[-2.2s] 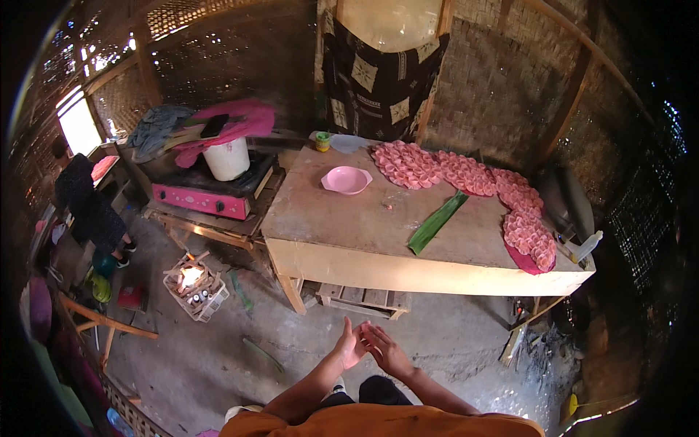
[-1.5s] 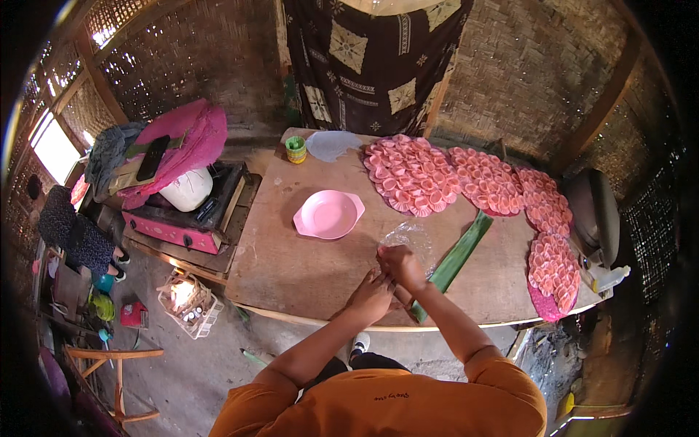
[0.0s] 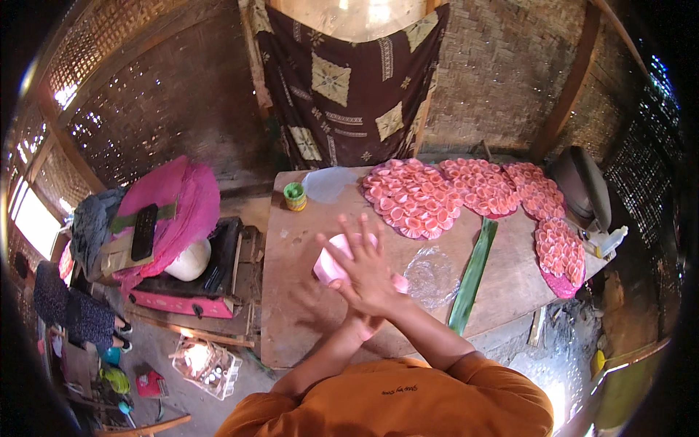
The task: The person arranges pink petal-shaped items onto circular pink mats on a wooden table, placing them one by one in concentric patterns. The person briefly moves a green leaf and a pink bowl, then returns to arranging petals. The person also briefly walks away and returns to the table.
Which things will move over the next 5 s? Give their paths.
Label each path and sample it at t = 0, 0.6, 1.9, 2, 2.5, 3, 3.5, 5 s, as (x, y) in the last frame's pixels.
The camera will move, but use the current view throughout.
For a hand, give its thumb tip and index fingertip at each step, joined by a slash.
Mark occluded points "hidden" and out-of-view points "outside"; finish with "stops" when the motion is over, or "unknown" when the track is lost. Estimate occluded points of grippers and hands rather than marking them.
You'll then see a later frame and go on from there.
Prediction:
pink dough lump: hidden hidden hidden hidden hidden (389, 285) (425, 279) (475, 270)
clear plastic sheet: (430, 276) (430, 276) (430, 276) (430, 276) (430, 276) (430, 276) (437, 259) (458, 270)
left hand: (346, 271)/(367, 255) (371, 293)/(398, 249) (377, 290)/(429, 242) (378, 317)/(411, 250) (399, 293)/(423, 293) (384, 252)/(397, 250) (423, 249)/(441, 244) (447, 352)/(451, 337)
right hand: (326, 285)/(328, 236) (366, 320)/(362, 259) (349, 368)/(346, 279) (358, 350)/(350, 272) (367, 373)/(357, 296) (439, 269)/(450, 258) (451, 263)/(450, 254) (465, 273)/(483, 259)

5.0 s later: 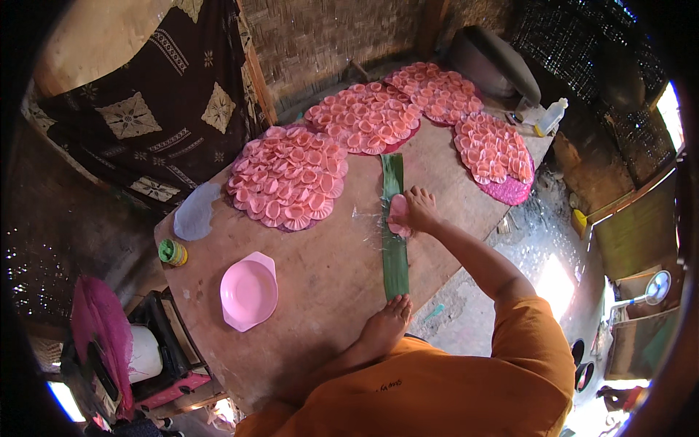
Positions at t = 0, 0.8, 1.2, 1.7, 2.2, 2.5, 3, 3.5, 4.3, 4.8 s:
pink dough lump: (399, 215) (401, 236) (396, 190) (396, 198) (414, 201) (396, 215) (392, 217) (423, 215) stops
clear plastic sheet: (379, 224) (381, 247) (389, 209) (396, 219) (404, 257) (400, 261) (385, 260) (391, 252) (417, 267) (425, 284)
ridged pink dough petal: hidden hidden hidden hidden hidden hidden hidden (368, 220) (406, 243) (407, 249)
left hand: (409, 320)/(406, 301) (409, 318)/(405, 301) (407, 319)/(404, 302) (362, 234)/(337, 214) (370, 207)/(383, 203) (374, 214)/(385, 212) (387, 233)/(386, 223) (342, 217)/(366, 213) (363, 217)/(388, 237) (402, 238)/(398, 247)
right hand: (389, 223)/(404, 195) (393, 245)/(397, 219) (386, 197)/(396, 178) (387, 199)/(388, 190) (418, 192)/(416, 192) (396, 202)/(394, 204) (396, 203)/(389, 207) (392, 216)/(376, 220) (418, 222)/(406, 220) (410, 243)/(405, 232)

